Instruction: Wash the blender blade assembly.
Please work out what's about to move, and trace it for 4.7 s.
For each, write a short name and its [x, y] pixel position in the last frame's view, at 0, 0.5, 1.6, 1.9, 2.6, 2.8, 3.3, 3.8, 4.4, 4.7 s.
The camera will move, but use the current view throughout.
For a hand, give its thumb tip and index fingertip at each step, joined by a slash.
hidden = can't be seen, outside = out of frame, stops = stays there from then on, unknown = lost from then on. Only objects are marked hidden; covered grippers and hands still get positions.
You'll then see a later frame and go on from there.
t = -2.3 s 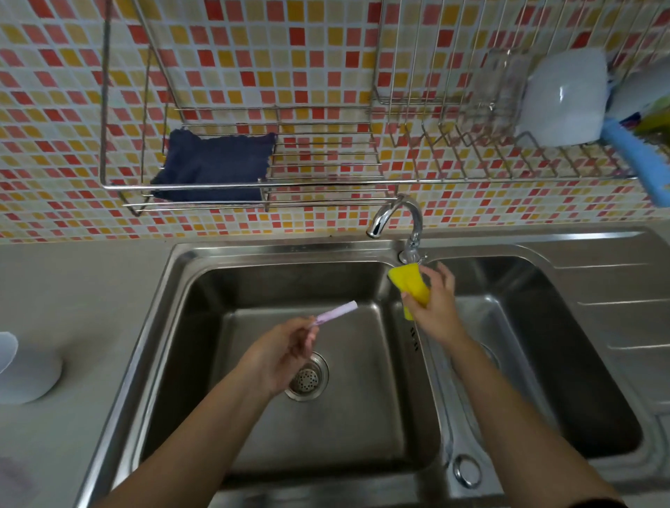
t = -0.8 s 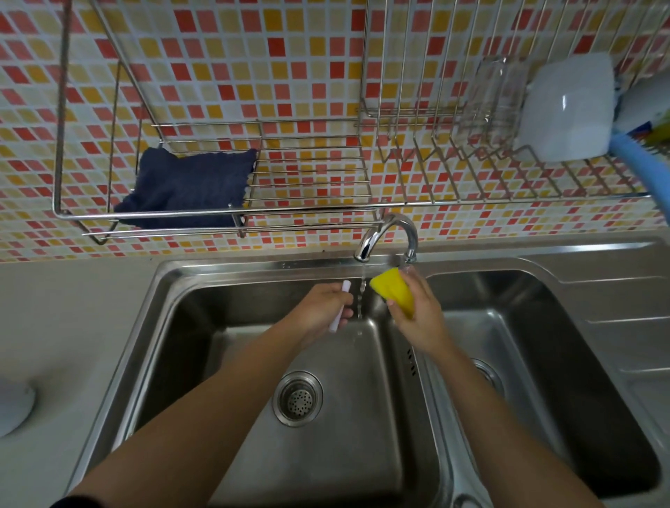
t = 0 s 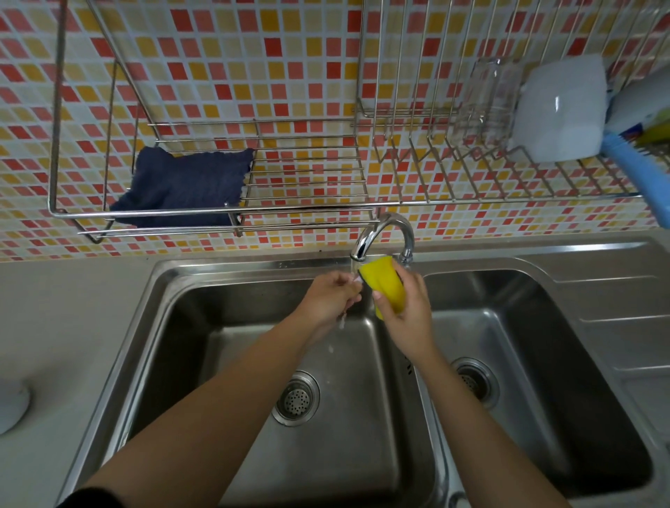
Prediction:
white blender blade assembly: [349, 299] [353, 290] [341, 287] [346, 289] [347, 290] [350, 288] [360, 285] [337, 294] [283, 302] [271, 288]
yellow and green sponge: [383, 282] [380, 285] [363, 284] [379, 286] [372, 287] [363, 290] [383, 285] [376, 296] [335, 319] [310, 209]
left hand: [361, 284]/[364, 284] [351, 292]/[354, 291] [342, 292]/[347, 292] [350, 293]/[348, 290] [343, 296]/[344, 296] [346, 293]/[346, 294] [364, 300]/[354, 285] [340, 311]/[335, 299] [290, 316]/[280, 289] [285, 304]/[275, 274]
right hand: [375, 290]/[392, 259] [374, 291]/[382, 267] [368, 288]/[374, 264] [373, 291]/[385, 266] [370, 290]/[384, 267] [365, 291]/[378, 268] [380, 289]/[391, 264] [376, 289]/[374, 278] [349, 299]/[347, 329] [323, 176]/[313, 211]

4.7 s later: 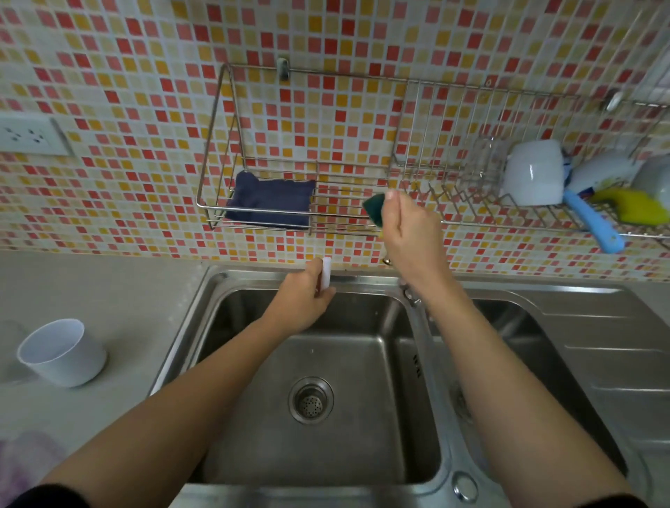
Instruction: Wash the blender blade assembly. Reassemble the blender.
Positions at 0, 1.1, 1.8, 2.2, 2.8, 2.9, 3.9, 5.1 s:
white blender blade assembly: [326, 274] [272, 299] [125, 305] [43, 331] [60, 342] [58, 341] hidden hidden
yellow and green sponge: [376, 209] [330, 195] stops
white blender body: [63, 354] [63, 354] [63, 354] [82, 351] [86, 353] [86, 352] [123, 334] [49, 323]
clear blender cup: [10, 352] [10, 352] [10, 352] [10, 352] [10, 352] [10, 352] [90, 348] [77, 356]
left hand: [335, 287]/[329, 265] [280, 303]/[271, 291] [117, 292]/[123, 285] [40, 317]/[51, 312] [51, 338]/[67, 333] [49, 342]/[66, 330] [65, 375]/[74, 331] [66, 371]/[72, 334]
right hand: [388, 190]/[374, 213] [329, 270]/[326, 261] [165, 368]/[187, 333] [44, 381]/[101, 331] [41, 379]/[87, 335] [41, 379]/[88, 335] [104, 368]/[131, 313] [21, 331]/[64, 283]

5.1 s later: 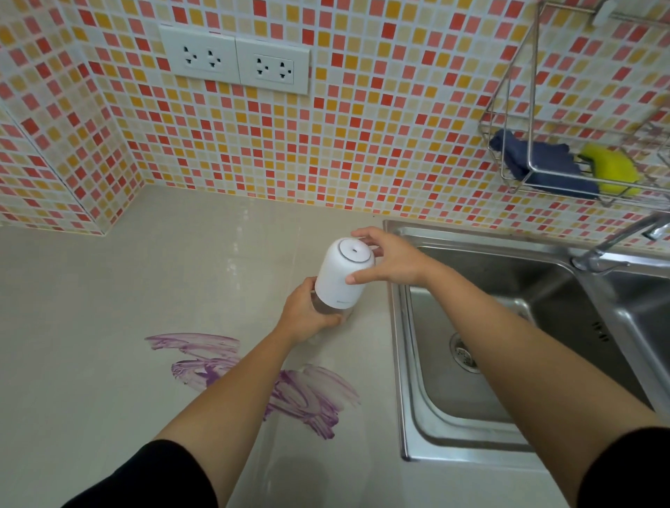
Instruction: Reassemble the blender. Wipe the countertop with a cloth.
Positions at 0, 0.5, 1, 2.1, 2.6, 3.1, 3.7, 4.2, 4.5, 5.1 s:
white blender body: [343, 273] [335, 283] stops
clear blender cup: [326, 303] [322, 311] [318, 314] hidden hidden hidden hidden [325, 319] stops
dark blue cloth: [544, 166] [544, 166] [544, 166] [547, 172] [559, 164] [623, 86] [208, 331] [185, 394] [168, 346] [122, 319]
left hand: [345, 317]/[326, 282] [339, 321]/[322, 282] [331, 327]/[323, 286] [532, 153]/[511, 148] [571, 126]/[556, 134] [658, 37]/[659, 24] [180, 311]/[168, 297] [172, 388]/[172, 384] [205, 344]/[207, 317] [166, 314]/[158, 291]
right hand: [345, 280]/[349, 235] [338, 275]/[341, 253] [336, 285]/[339, 260] [603, 173]/[600, 149] [616, 153]/[619, 132] outside [238, 318]/[221, 301] [212, 338]/[222, 327] [349, 371]/[352, 363] [373, 365]/[384, 341]

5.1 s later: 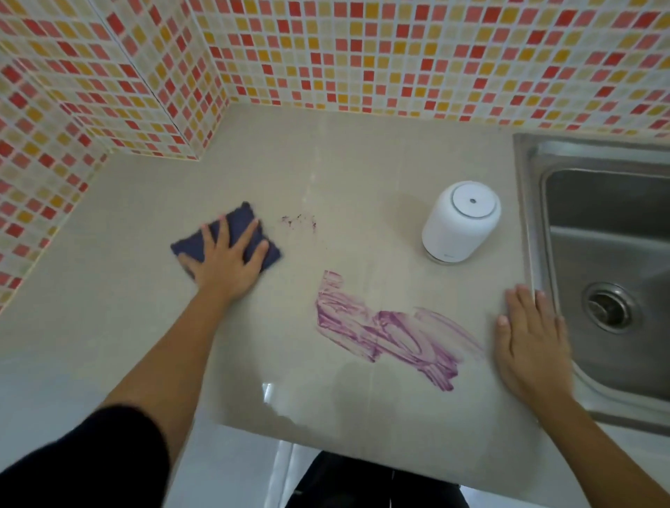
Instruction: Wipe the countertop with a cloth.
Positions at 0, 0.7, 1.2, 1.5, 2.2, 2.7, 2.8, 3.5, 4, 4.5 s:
white blender body: [461, 221] [461, 221] [461, 221] [461, 221] [460, 212] [542, 135] [546, 128] [565, 118] [518, 152] [459, 192]
dark blue cloth: [226, 245] [281, 222] [276, 268] [310, 323] [308, 207] [333, 226] [356, 192] [451, 222] [424, 257] [324, 240]
left hand: [267, 242]/[256, 218] [298, 227]/[299, 215] [285, 262]/[278, 251] [330, 315]/[327, 295] [326, 206]/[321, 193] [360, 229]/[366, 208] [387, 202]/[384, 178] [491, 251]/[499, 223] [457, 283]/[462, 249] [356, 248]/[359, 220]
right hand: [506, 316]/[515, 289] [505, 315]/[513, 288] [506, 316]/[514, 286] [505, 318]/[512, 288] [437, 251]/[465, 202] [497, 184]/[529, 140] [500, 179]/[532, 134] [512, 168]/[554, 122] [477, 194]/[514, 157] [433, 230]/[462, 185]

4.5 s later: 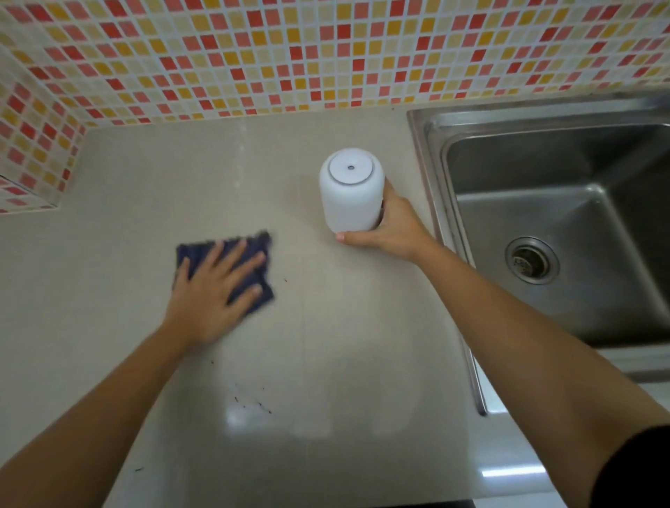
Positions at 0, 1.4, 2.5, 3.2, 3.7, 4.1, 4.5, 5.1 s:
white blender body: [352, 192] [351, 206] stops
dark blue cloth: [224, 274] [313, 326] [365, 323] [343, 433] [9, 406] [68, 465] [197, 388] [241, 448]
left hand: [262, 275]/[262, 241] [360, 356]/[362, 318] [399, 327]/[384, 296] [357, 457]/[353, 419] [48, 379]/[38, 349] [102, 462]/[104, 417] [220, 401]/[225, 363] [266, 466]/[273, 422]
right hand: [338, 237]/[359, 180] [435, 340]/[437, 297] [511, 430]/[501, 379] [434, 426]/[439, 363] [258, 404]/[276, 344] [271, 396]/[291, 341] [272, 393]/[290, 339] [323, 390]/[336, 342]

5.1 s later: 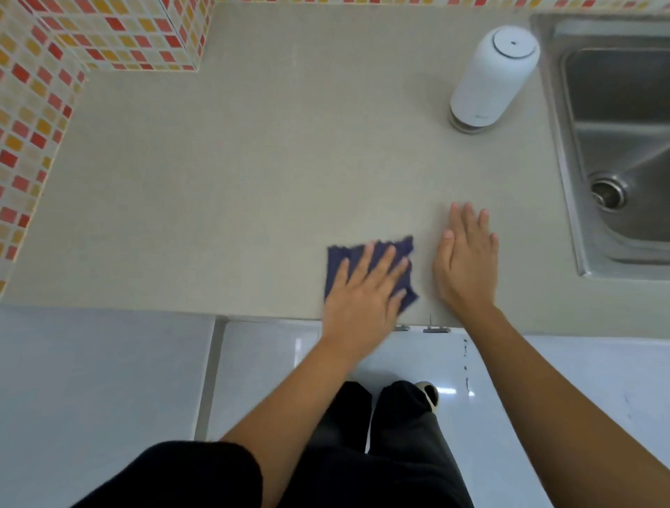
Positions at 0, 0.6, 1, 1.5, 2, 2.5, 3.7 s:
dark blue cloth: [370, 278] [439, 293] [341, 175] [536, 256] [644, 261] outside outside
left hand: [395, 289]/[396, 263] [466, 310]/[463, 286] [369, 168]/[353, 146] [570, 268]/[553, 239] outside/[648, 242] outside outside
right hand: [451, 234]/[458, 205] [549, 253]/[556, 223] [663, 256]/[652, 229] [661, 257]/[652, 227] outside outside outside

